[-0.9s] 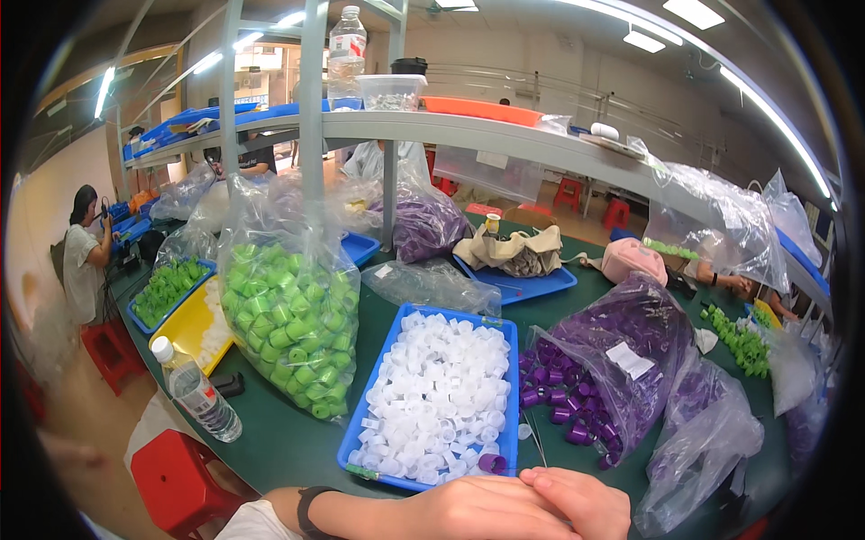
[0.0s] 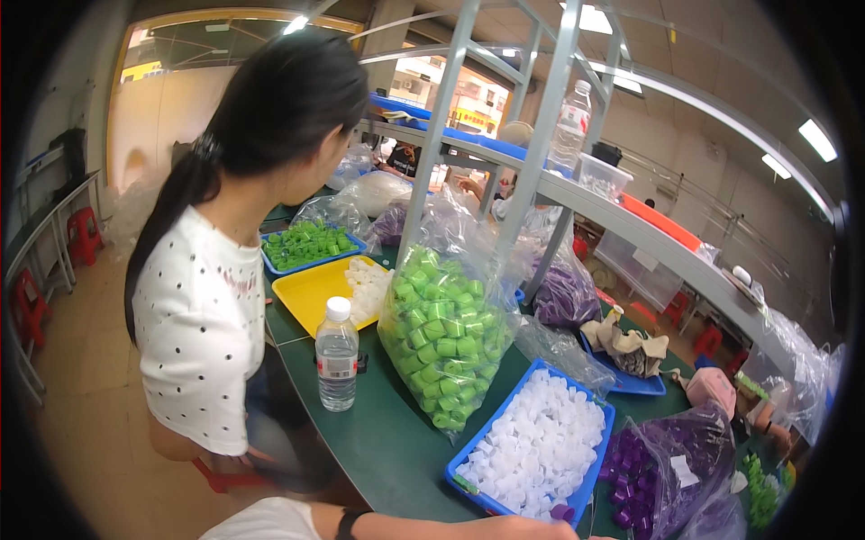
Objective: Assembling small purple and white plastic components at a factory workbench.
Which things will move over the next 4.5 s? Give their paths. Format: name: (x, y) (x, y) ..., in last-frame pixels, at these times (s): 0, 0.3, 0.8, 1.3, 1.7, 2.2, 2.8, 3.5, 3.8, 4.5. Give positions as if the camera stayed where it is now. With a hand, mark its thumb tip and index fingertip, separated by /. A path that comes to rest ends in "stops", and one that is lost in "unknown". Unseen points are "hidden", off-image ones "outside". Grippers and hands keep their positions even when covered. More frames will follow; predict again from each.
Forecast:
left hand: (551, 538)/(551, 529) (475, 534)/(477, 517) outside outside/(490, 516) outside/(479, 520) outside/(474, 528) outside outside outside outside
right hand: outside outside (329, 497)/(363, 506) (382, 506)/(414, 522) outside outside (378, 535)/(392, 532) (407, 528)/(411, 519) (624, 454)/(609, 453) (676, 437)/(657, 425)

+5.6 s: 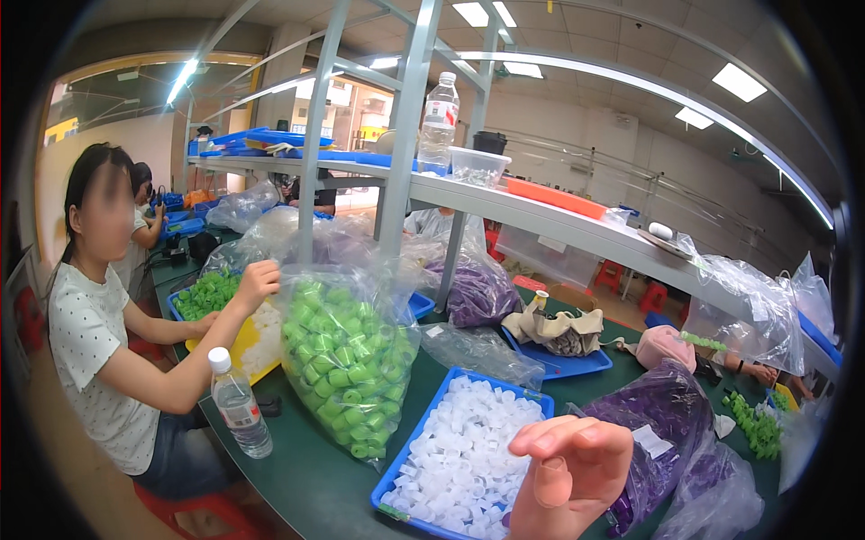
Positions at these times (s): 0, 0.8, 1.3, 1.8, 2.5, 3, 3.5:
right hand: (547, 457)/(582, 423) (554, 538)/(586, 476) (510, 521)/(539, 482) (415, 511)/(465, 493) (384, 525)/(435, 530) outside outside

